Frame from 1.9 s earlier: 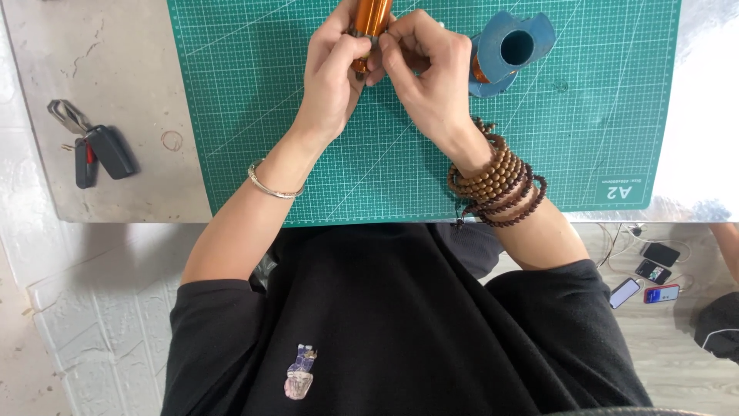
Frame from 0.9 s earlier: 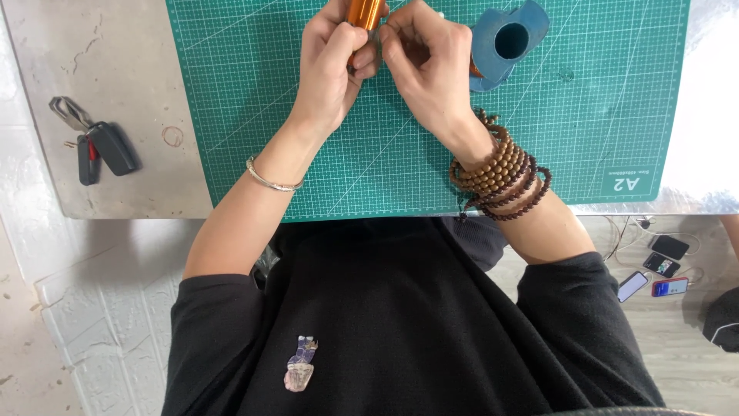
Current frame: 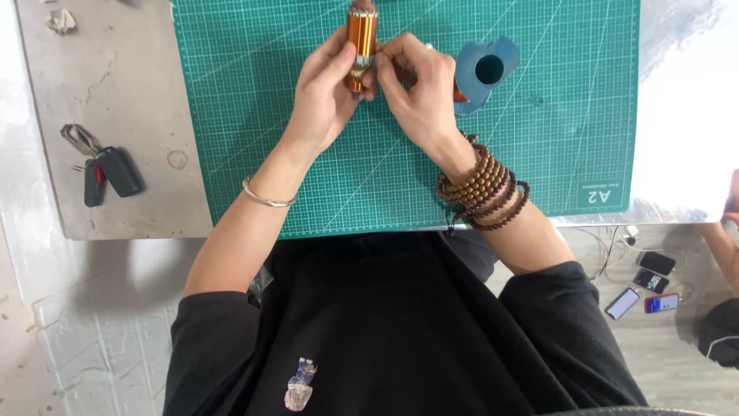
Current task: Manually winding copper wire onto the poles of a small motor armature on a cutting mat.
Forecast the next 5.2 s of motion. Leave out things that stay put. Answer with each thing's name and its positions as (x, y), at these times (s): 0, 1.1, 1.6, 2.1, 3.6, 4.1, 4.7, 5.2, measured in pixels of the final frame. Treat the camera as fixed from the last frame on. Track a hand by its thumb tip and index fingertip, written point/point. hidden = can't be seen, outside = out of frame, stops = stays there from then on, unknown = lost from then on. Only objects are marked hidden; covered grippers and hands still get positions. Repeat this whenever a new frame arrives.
copper-wound motor armature: (361, 40) (353, 35) (322, 21) (292, 9) (345, 45) (348, 52) stops
blue spool of copper wire: (476, 80) (476, 80) (474, 84) (494, 83) (541, 66) stops
left hand: (353, 45)/(374, 26) (359, 48)/(367, 29) (329, 29)/(338, 17) (297, 14)/(313, 11) (340, 62)/(365, 25) (343, 55)/(366, 45) (348, 66)/(369, 51) (347, 69)/(365, 61)
right hand: (378, 54)/(379, 68) (403, 110)/(400, 96) (464, 81)/(480, 92) (507, 93)/(517, 81) (355, 57)/(355, 68) (358, 66)/(361, 78) (365, 62)/(372, 76) (362, 64)/(368, 78)

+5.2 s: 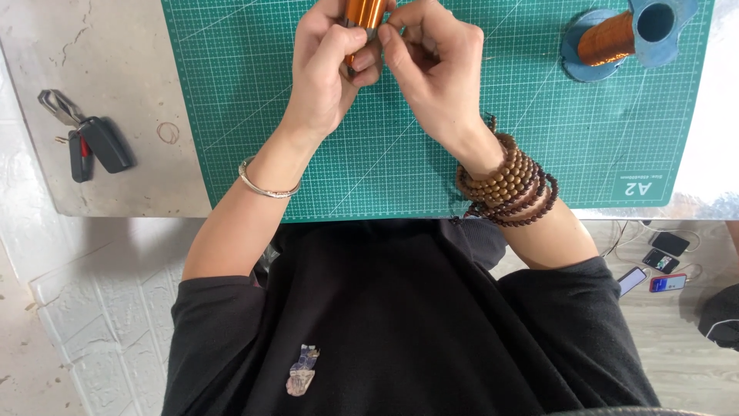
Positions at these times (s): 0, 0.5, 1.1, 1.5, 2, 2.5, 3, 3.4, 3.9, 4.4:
copper-wound motor armature: (364, 15) (369, 16) (372, 19) (369, 16) (377, 16) (376, 11) (375, 6) (377, 7) (377, 7) outside
left hand: (366, 31)/(388, 21) (358, 9)/(370, 24) (363, 4)/(369, 31) outside/(370, 23) (372, 8)/(383, 26) outside/(398, 8) outside outside outside outside

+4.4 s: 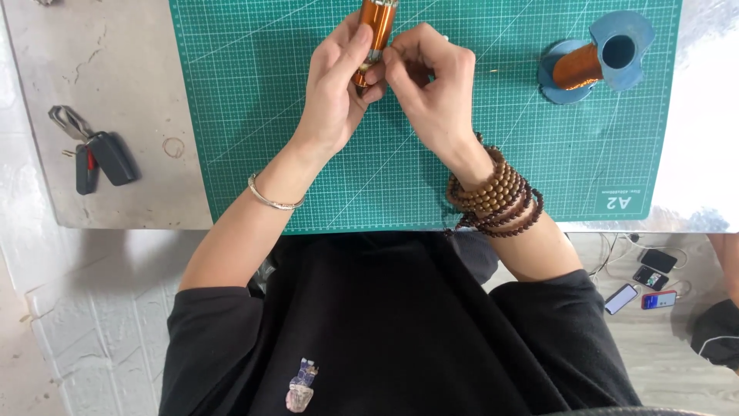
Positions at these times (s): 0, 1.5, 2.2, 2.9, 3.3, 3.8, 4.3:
left hand: (370, 31)/(393, 19) (370, 53)/(391, 31) (370, 33)/(394, 20) (376, 36)/(391, 20) (369, 29)/(397, 23) (374, 57)/(397, 17) (376, 59)/(393, 37)

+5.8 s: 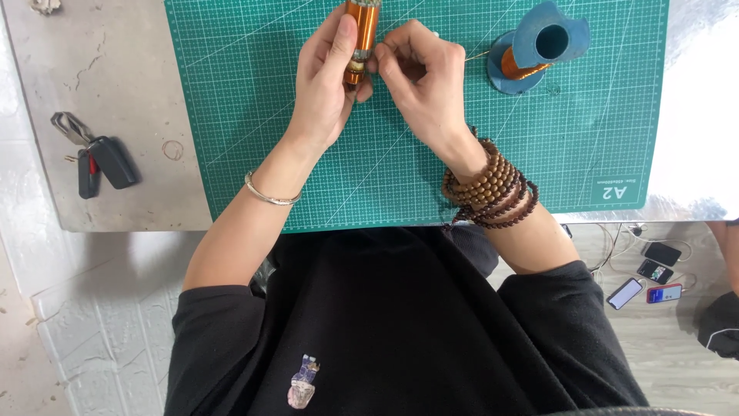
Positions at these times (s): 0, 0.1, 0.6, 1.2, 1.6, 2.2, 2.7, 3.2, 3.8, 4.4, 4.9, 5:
left hand: (352, 24)/(380, 16) (349, 23)/outside (356, 23)/(377, 13) (367, 35)/(377, 20) (361, 27)/(376, 17) (358, 25)/(378, 26) (363, 51)/(384, 32) (362, 29)/(376, 36) (357, 23)/(381, 42) (350, 17)/(384, 8) (355, 20)/(375, 21) (354, 20)/(374, 19)

